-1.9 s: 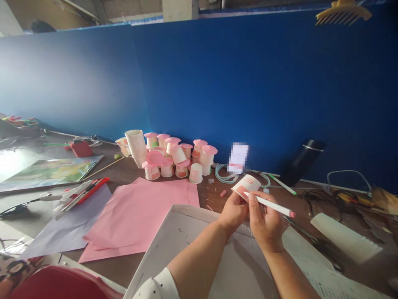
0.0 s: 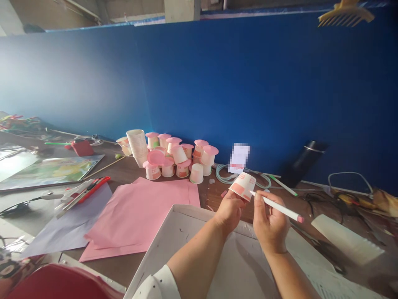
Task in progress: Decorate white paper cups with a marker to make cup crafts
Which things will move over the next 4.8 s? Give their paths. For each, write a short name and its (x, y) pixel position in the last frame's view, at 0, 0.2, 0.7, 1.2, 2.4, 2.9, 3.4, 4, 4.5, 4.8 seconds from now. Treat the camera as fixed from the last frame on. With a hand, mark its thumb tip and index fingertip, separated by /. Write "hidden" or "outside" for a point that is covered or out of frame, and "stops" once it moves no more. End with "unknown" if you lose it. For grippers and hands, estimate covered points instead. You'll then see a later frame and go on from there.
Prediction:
white paper cup with pink drawing: (243, 186) (245, 187) (247, 187) (246, 187) (253, 192) (256, 193) (252, 195) (241, 199) stops
white marker with pink end: (277, 207) (277, 207) (274, 205) (273, 205) (271, 202) (277, 203) (268, 203) (253, 203) (284, 205) (295, 201)
left hand: (249, 205)/(252, 185) (250, 207)/(254, 187) (254, 210)/(258, 190) (254, 209)/(258, 191) (264, 216)/(267, 199) (256, 213)/(261, 199) (227, 192)/(224, 186) (233, 195)/(233, 187) (237, 188)/(234, 182) (252, 202)/(237, 183)
right hand: (258, 198)/(259, 193) (257, 197)/(258, 193) (255, 196)/(256, 193) (255, 196)/(256, 193) (259, 191)/(259, 187) (263, 192)/(263, 186) (250, 196)/(265, 187) (239, 202)/(249, 188) (272, 192)/(274, 187) (278, 190)/(274, 188)

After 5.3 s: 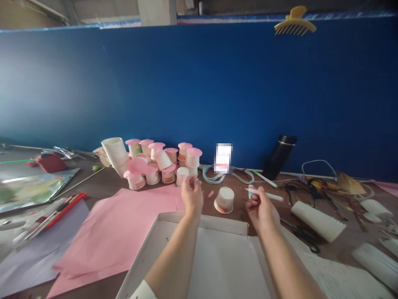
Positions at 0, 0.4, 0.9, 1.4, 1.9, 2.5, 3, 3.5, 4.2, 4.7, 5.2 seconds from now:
white marker with pink end: (266, 194) (260, 192) (256, 192) (252, 194) (254, 193) (257, 191) (272, 201) hidden hidden (257, 199) (257, 199)
small pink marker cap: (211, 194) (210, 194) (220, 187) (229, 190) (234, 193) (237, 193) hidden hidden hidden hidden hidden
white glue stick: (251, 192) (251, 192) (251, 192) (251, 192) (251, 192) (251, 192) (251, 192) (252, 188) (253, 180) (249, 188) (242, 188)
left hand: (199, 180)/(198, 176) (213, 192)/(212, 192) (221, 187)/(223, 184) (228, 192)/(230, 189) (233, 196)/(235, 193) (234, 196)/(237, 192) (217, 191)/(220, 179) (210, 186)/(212, 180) (237, 203)/(220, 180) (236, 203)/(227, 189) (235, 204)/(227, 194)
right hand: (257, 185)/(253, 187) (256, 185)/(249, 186) (252, 186)/(246, 183) (247, 187)/(242, 185) unknown

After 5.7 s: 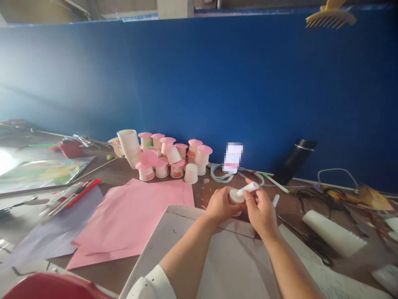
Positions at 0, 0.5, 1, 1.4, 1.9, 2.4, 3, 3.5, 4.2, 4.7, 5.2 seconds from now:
left hand: (244, 205)/(236, 194) (241, 204)/(235, 195) (243, 206)/(236, 196) (242, 205)/(235, 198) (245, 207)/(236, 193) (247, 198)/(240, 187) (241, 195)/(243, 195) (240, 195)/(244, 195) (247, 197)/(245, 196) stops
right hand: (245, 191)/(247, 180) (239, 189)/(240, 180) (242, 192)/(240, 182) (240, 191)/(240, 182) (254, 186)/(249, 181) (256, 187)/(249, 183) (254, 187)/(248, 182) (254, 186)/(249, 182) (255, 187)/(248, 182) stops

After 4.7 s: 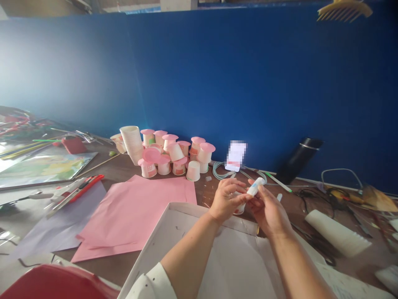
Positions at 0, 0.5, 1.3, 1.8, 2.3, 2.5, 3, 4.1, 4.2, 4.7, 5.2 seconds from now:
white paper cup with pink drawing: (240, 206) (240, 206) (240, 206) (240, 206) (239, 198) stops
white glue stick: (256, 187) (257, 186) (257, 186) (256, 187) (263, 186) (260, 186) (253, 186) (249, 188) (247, 187) stops
left hand: (251, 197)/(249, 194) (250, 195)/(249, 193) (247, 194)/(249, 195) (249, 194)/(252, 194) (256, 206)/(237, 177) (254, 208)/(233, 180) (249, 205)/(237, 195) stops
right hand: (259, 185)/(251, 180) (261, 185)/(253, 180) (259, 185)/(253, 181) (259, 185)/(252, 182) (265, 184)/(259, 181) unknown

